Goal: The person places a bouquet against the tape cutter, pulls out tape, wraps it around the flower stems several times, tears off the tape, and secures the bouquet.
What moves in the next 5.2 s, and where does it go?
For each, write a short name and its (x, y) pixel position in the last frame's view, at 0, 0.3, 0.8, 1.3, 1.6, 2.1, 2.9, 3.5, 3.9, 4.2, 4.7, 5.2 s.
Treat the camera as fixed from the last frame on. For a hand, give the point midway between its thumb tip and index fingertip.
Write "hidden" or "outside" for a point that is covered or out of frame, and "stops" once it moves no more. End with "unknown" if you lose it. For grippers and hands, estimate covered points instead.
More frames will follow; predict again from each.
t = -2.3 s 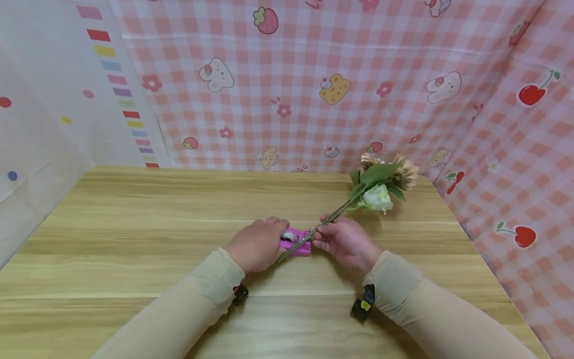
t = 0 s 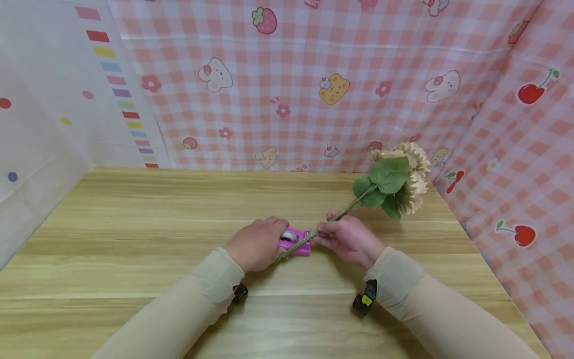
artificial flower bouquet: (374, 189) (374, 193) (372, 197) (369, 198) (368, 196) (374, 195) (375, 196) (377, 194) (375, 193) (375, 192) (371, 197) (347, 192)

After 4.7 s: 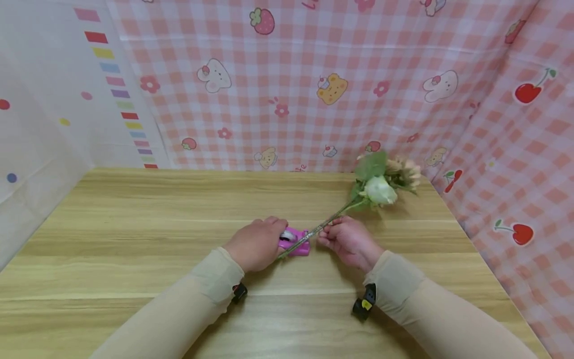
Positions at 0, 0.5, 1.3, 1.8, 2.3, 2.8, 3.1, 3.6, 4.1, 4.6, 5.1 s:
artificial flower bouquet: (370, 196) (346, 192) (370, 197) (370, 194) (371, 197) (375, 193) (377, 197) (379, 195) (378, 199) (380, 198) (383, 196)
right hand: (322, 226) (307, 222) (310, 223) (312, 224) (311, 227) (314, 227) (315, 228) (314, 222) (314, 224) (314, 226) (316, 221)

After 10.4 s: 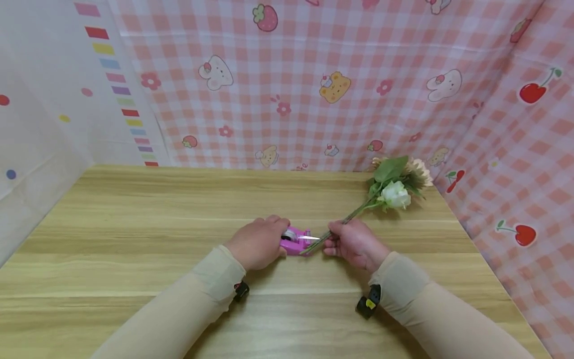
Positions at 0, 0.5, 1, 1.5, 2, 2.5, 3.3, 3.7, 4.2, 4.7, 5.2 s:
artificial flower bouquet: (378, 196) (379, 201) (371, 192) (367, 190) (370, 192) (367, 190) stops
right hand: (324, 225) (312, 237) stops

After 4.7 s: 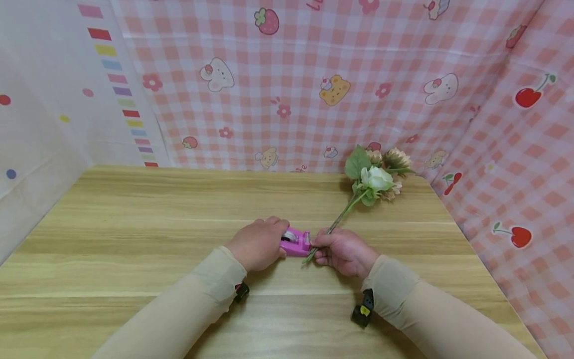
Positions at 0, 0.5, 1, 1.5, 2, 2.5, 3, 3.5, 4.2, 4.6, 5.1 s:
artificial flower bouquet: (364, 189) (364, 190) (364, 190) (364, 190) (364, 190) (364, 190) (364, 190) (364, 190) (366, 190) (375, 191) (377, 181)

